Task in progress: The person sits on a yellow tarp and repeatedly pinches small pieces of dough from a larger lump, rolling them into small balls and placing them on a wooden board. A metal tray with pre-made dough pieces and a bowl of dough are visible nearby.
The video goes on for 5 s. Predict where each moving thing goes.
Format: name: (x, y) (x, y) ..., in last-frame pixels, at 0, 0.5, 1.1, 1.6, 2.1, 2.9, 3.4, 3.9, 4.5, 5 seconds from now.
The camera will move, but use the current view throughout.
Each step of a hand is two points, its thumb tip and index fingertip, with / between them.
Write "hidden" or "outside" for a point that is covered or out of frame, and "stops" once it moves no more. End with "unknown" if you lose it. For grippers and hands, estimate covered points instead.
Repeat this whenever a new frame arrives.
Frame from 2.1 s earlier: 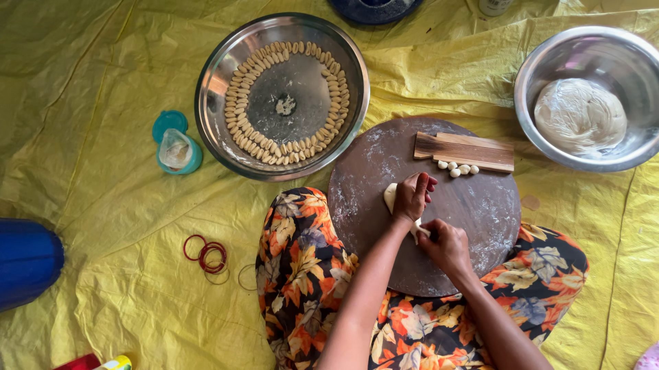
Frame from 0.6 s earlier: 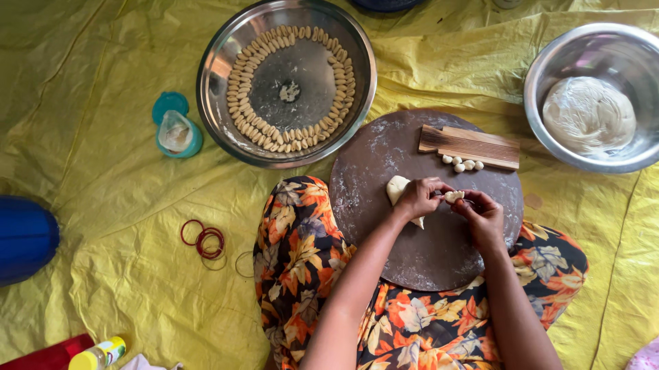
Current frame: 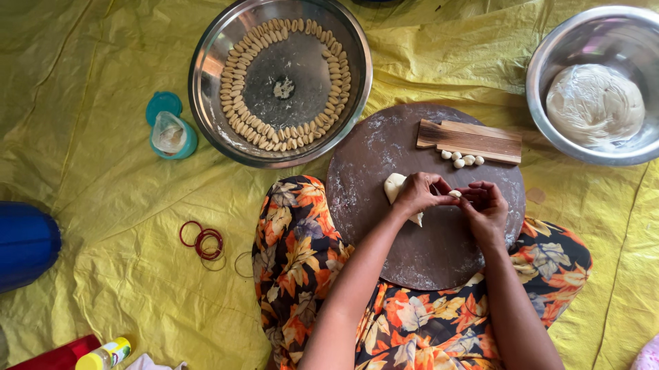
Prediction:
small dough ball: (454, 194) (452, 193) (451, 199) (446, 197) (456, 192) (442, 186) (444, 187) (450, 192) stops
left hand: (455, 203)/(447, 192) (450, 192)/(439, 192) (449, 192)/(447, 192) (447, 190)/(445, 193) (450, 197)/(453, 189) (441, 186)/(440, 181) (445, 188)/(440, 182) (446, 188)/(448, 184) (458, 189)/(447, 181) (455, 174)/(446, 180)
right hand: (461, 198)/(471, 184) (447, 201)/(453, 184) (457, 204)/(457, 195) (451, 202)/(453, 193) (462, 192)/(464, 189) (438, 200)/(447, 186) (445, 197)/(447, 181) (458, 192)/(458, 185) (453, 194)/(455, 178) (456, 194)/(454, 187)

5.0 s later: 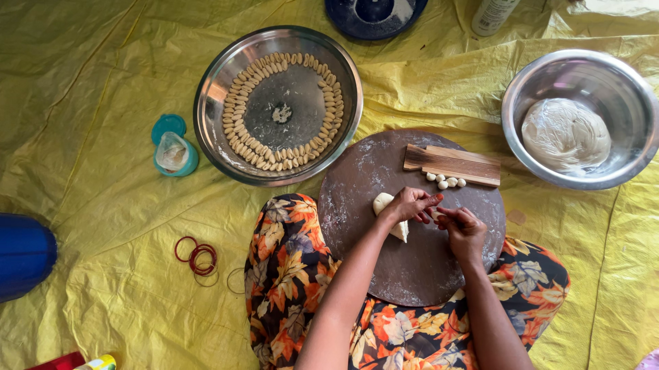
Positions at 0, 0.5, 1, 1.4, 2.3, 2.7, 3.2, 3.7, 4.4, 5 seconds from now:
small dough ball: (439, 213) (453, 208) (449, 205) (441, 209) (436, 211) (437, 213) (435, 218) (421, 187) (434, 212) (429, 207)
left hand: (440, 198)/(434, 205) (441, 198)/(434, 202) (441, 201)/(435, 205) (440, 197)/(434, 208) (435, 211)/(435, 208) (435, 212)/(432, 209) (433, 212)/(432, 212) (416, 178)/(425, 194) (437, 214)/(433, 215) (433, 210)/(433, 205)
right hand: (442, 217)/(440, 210) (460, 209)/(456, 204) (457, 209)/(451, 199) (446, 215)/(452, 199) (435, 214)/(436, 204) (435, 217)/(440, 214) (440, 224)/(440, 219) (408, 235)/(407, 231) (433, 220)/(436, 204) (435, 218)/(438, 217)

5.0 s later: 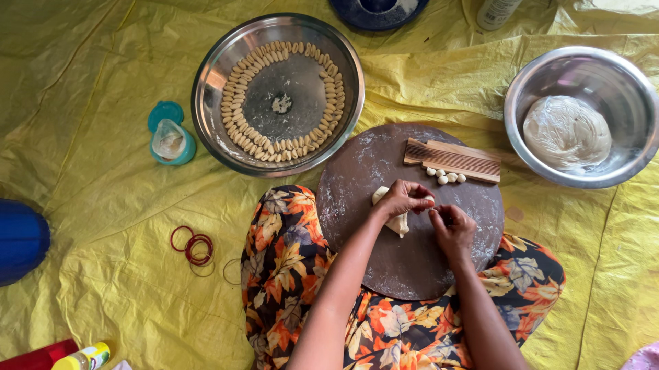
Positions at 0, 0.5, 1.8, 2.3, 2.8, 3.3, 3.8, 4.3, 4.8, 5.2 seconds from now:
small dough ball: (428, 199) (421, 181) (450, 182) stops
small dough ball: hidden hidden hidden hidden (408, 245) (433, 193) (440, 198) (430, 202) stops
left hand: (432, 202)/(431, 197) (417, 176)/(426, 182) (422, 181)/(428, 180) (409, 172)/(427, 178) (408, 172)/(427, 180) (422, 182)/(432, 178) (436, 206)/(435, 193) (428, 203)/(429, 197) (426, 207)/(434, 195) (427, 196)/(428, 193)
right hand: (434, 210)/(437, 209) (409, 229)/(407, 225) (438, 211)/(435, 206) (402, 228)/(409, 217) (406, 251)/(412, 251) (435, 204)/(438, 188) (440, 200)/(442, 198) (434, 206)/(435, 200) (436, 203)/(439, 197) (433, 209)/(432, 197)

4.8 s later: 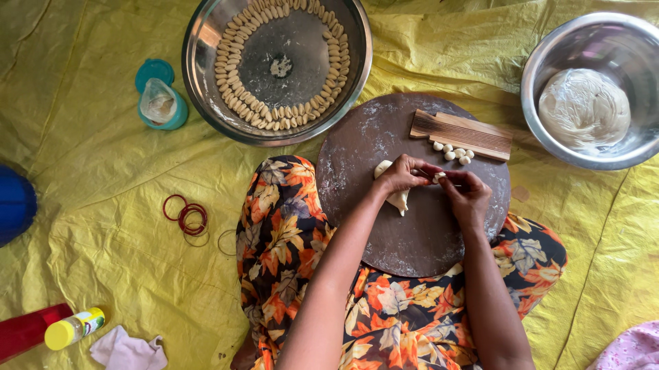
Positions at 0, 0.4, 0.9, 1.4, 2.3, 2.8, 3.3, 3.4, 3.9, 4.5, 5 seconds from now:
left hand: (431, 182)/(440, 171) (433, 172)/(434, 168) (436, 180)/(441, 170) (433, 173)/(435, 168) (439, 187)/(438, 177) (436, 178)/(430, 174) (439, 172)/(431, 176) (440, 173)/(433, 174) (440, 171)/(433, 172) (436, 175)/(433, 174) (433, 173)/(432, 171)

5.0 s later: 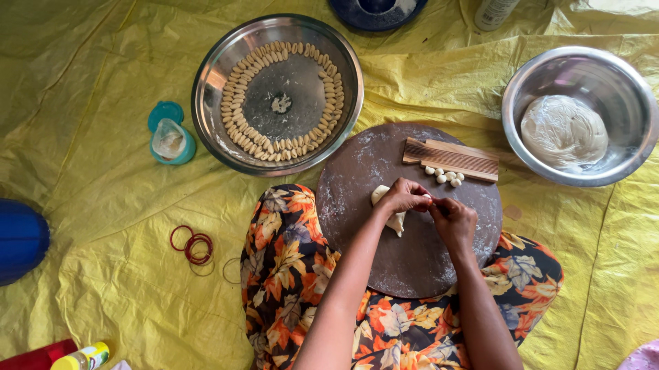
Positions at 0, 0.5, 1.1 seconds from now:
small dough ball: (427, 197) (433, 204) (433, 183)
left hand: (430, 199)/(430, 198) (433, 192)/(434, 194) (431, 180)/(433, 186)
right hand: (430, 203)/(435, 198) (440, 210)/(434, 209) (405, 227)/(424, 223)

